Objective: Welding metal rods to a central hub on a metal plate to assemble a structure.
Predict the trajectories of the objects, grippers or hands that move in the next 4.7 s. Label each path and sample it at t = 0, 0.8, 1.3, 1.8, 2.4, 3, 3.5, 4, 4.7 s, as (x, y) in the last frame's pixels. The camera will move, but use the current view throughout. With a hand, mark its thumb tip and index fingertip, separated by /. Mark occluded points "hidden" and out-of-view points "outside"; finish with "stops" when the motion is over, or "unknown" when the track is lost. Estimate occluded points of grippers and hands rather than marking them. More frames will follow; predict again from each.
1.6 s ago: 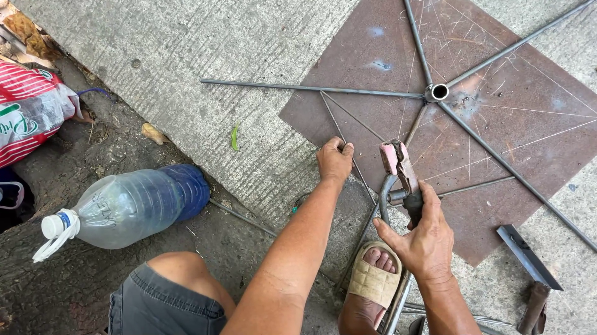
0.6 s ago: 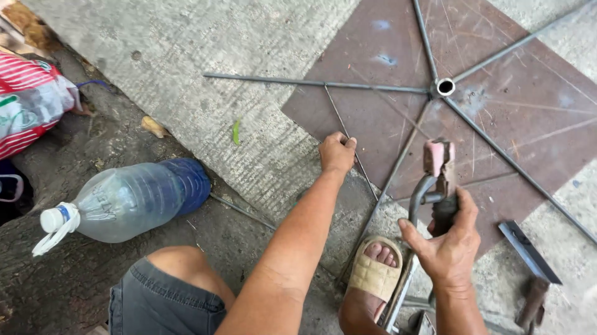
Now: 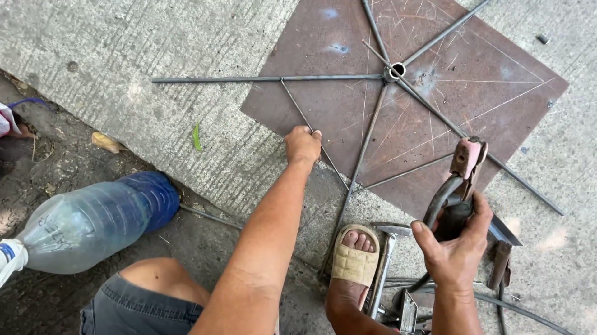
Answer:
welding electrode holder with electrode: (460, 194) (519, 207) (538, 222) (553, 247) (560, 238) stops
black and teal tape measure: hidden hidden hidden (302, 192) (352, 214) (249, 158) (251, 151) (252, 153) (252, 165)
short thin metal rod: (314, 134) (312, 128) (322, 122) (318, 125) (318, 125) (318, 125) (318, 125) (310, 124) (311, 121)
left hand: (316, 131)/(316, 138) (314, 129)/(311, 135) (327, 128)/(322, 137) (311, 209)/(299, 177) (361, 219)/(352, 197) (260, 160)/(259, 158) (261, 152)/(263, 151) (260, 153)/(261, 151) (262, 159)/(261, 159)
right hand: (418, 219)/(470, 187) (496, 229)/(524, 207) (568, 232)/(539, 216) (596, 259)/(555, 240) (360, 210)/(359, 210) (379, 190)/(382, 180) (360, 192)/(366, 187) (336, 175)/(347, 172) (338, 173)/(345, 172)

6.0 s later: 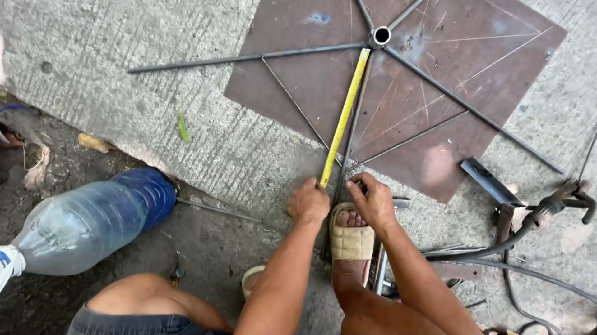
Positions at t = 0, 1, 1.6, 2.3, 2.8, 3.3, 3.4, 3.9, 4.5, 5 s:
welding electrode holder with electrode: (554, 205) (554, 205) (554, 205) (554, 205) (554, 205) (554, 205) (554, 205) (554, 205) (583, 224) (555, 232)
black and teal tape measure: (317, 191) (227, 128) (206, 71) (251, 165) (252, 190) stops
short thin metal rod: (301, 113) (309, 114) (303, 116) (314, 104) (302, 114) (301, 115) (300, 115) (301, 117) (304, 112) (304, 118)
left hand: (321, 185)/(321, 184) (235, 124)/(236, 124) (217, 70)/(216, 68) (265, 152)/(250, 151) (320, 140)/(320, 141) (322, 146)/(322, 144) (321, 147)/(321, 145) (324, 147)/(323, 149) (327, 144)/(324, 141) (323, 144)/(318, 138)
right hand: (350, 182)/(352, 179) (341, 171)/(351, 166) (335, 172)/(346, 167) (361, 155)/(370, 153) (337, 169)/(343, 167) (335, 169)/(343, 167) (335, 168)/(342, 166) (346, 168)/(352, 165) (560, 237)/(593, 257) (564, 229)/(543, 224)

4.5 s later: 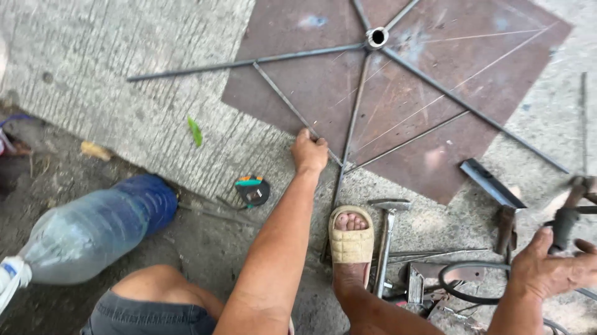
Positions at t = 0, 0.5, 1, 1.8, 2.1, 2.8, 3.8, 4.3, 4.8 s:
welding electrode holder with electrode: (568, 216) (550, 227) (520, 206) (418, 135) (408, 140) (380, 138) (367, 132) (374, 129) (342, 128)
short thin metal rod: (298, 114) (298, 120) (300, 117) (300, 101) (301, 109) (297, 115) stops
left hand: (321, 145)/(318, 142) (318, 145)/(313, 140) (323, 144)/(316, 138) (324, 136)/(319, 127) (324, 136)/(312, 126) (318, 141)/(312, 134) (319, 140)/(311, 133) (319, 142)/(306, 130) (319, 140)/(313, 134)
right hand: (554, 234)/(587, 253) (561, 227)/(541, 223) unknown

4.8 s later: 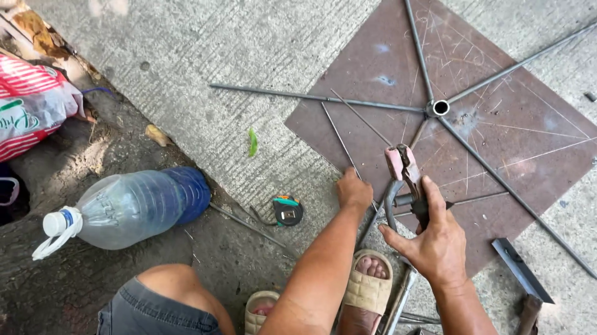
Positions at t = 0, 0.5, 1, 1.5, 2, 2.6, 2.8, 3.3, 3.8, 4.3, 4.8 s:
welding electrode holder with electrode: (411, 189) (411, 191) (418, 189) (412, 191) (401, 186) (399, 188) (399, 188) (400, 188) (399, 188) (397, 187) (383, 196)
right hand: (385, 234)/(430, 178) (382, 235)/(427, 180) (388, 227)/(434, 175) (387, 229)/(429, 177) (376, 230)/(416, 175) (377, 232)/(413, 176) (377, 233)/(413, 177) (376, 232)/(414, 176) (375, 233)/(412, 176) (372, 230)/(409, 175) (372, 228)/(398, 179)

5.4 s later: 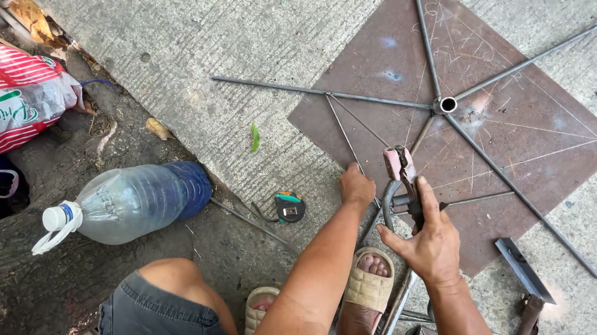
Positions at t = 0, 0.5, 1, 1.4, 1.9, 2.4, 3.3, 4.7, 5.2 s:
welding electrode holder with electrode: (408, 189) (405, 187) (404, 186) (408, 187) (405, 186) (405, 187) (477, 226) (476, 333) (476, 334)
short thin metal rod: (354, 152) (352, 151) (353, 151) (353, 151) (354, 152) (352, 153) (344, 149) (367, 146) (367, 146)
left hand: (365, 180)/(363, 172) (367, 179)/(361, 171) (362, 179)/(360, 174) (366, 181)/(363, 172) (360, 181)/(361, 176) (361, 181)/(360, 174) (360, 179)/(355, 174) (378, 175)/(379, 171) (379, 176)/(381, 170)
right hand: (381, 229)/(425, 177) (379, 228)/(421, 176) (378, 228)/(420, 175) (381, 229)/(425, 177) (377, 227)/(421, 176) (378, 227)/(421, 175) (435, 266)/(500, 213) outside/(497, 334) outside/(495, 332)

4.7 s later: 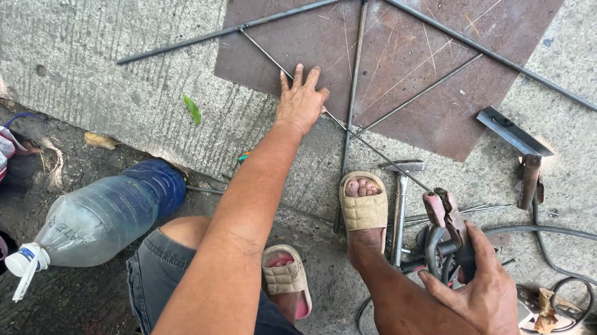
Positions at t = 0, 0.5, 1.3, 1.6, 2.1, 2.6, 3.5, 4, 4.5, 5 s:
welding electrode holder with electrode: (453, 234) (453, 235) (449, 236) (459, 237) (450, 236) (447, 236) (443, 236) (463, 237) (462, 227) (467, 214)
left hand: (321, 107)/(321, 102) (323, 107)/(323, 100) (322, 104)/(326, 99) (322, 107)/(324, 101) (323, 108)/(324, 100) (322, 107)/(324, 101) (324, 107)/(325, 98) (324, 109)/(323, 101) (318, 104)/(313, 91) (306, 94)/(300, 102)
right hand: (427, 279)/(474, 228) (425, 279)/(471, 227) (424, 279)/(471, 224) (427, 278)/(480, 229) (424, 280)/(469, 225) (422, 281)/(464, 222) (420, 282)/(462, 225) (426, 274)/(488, 230) (426, 271)/(483, 224) (467, 220)/(470, 206)

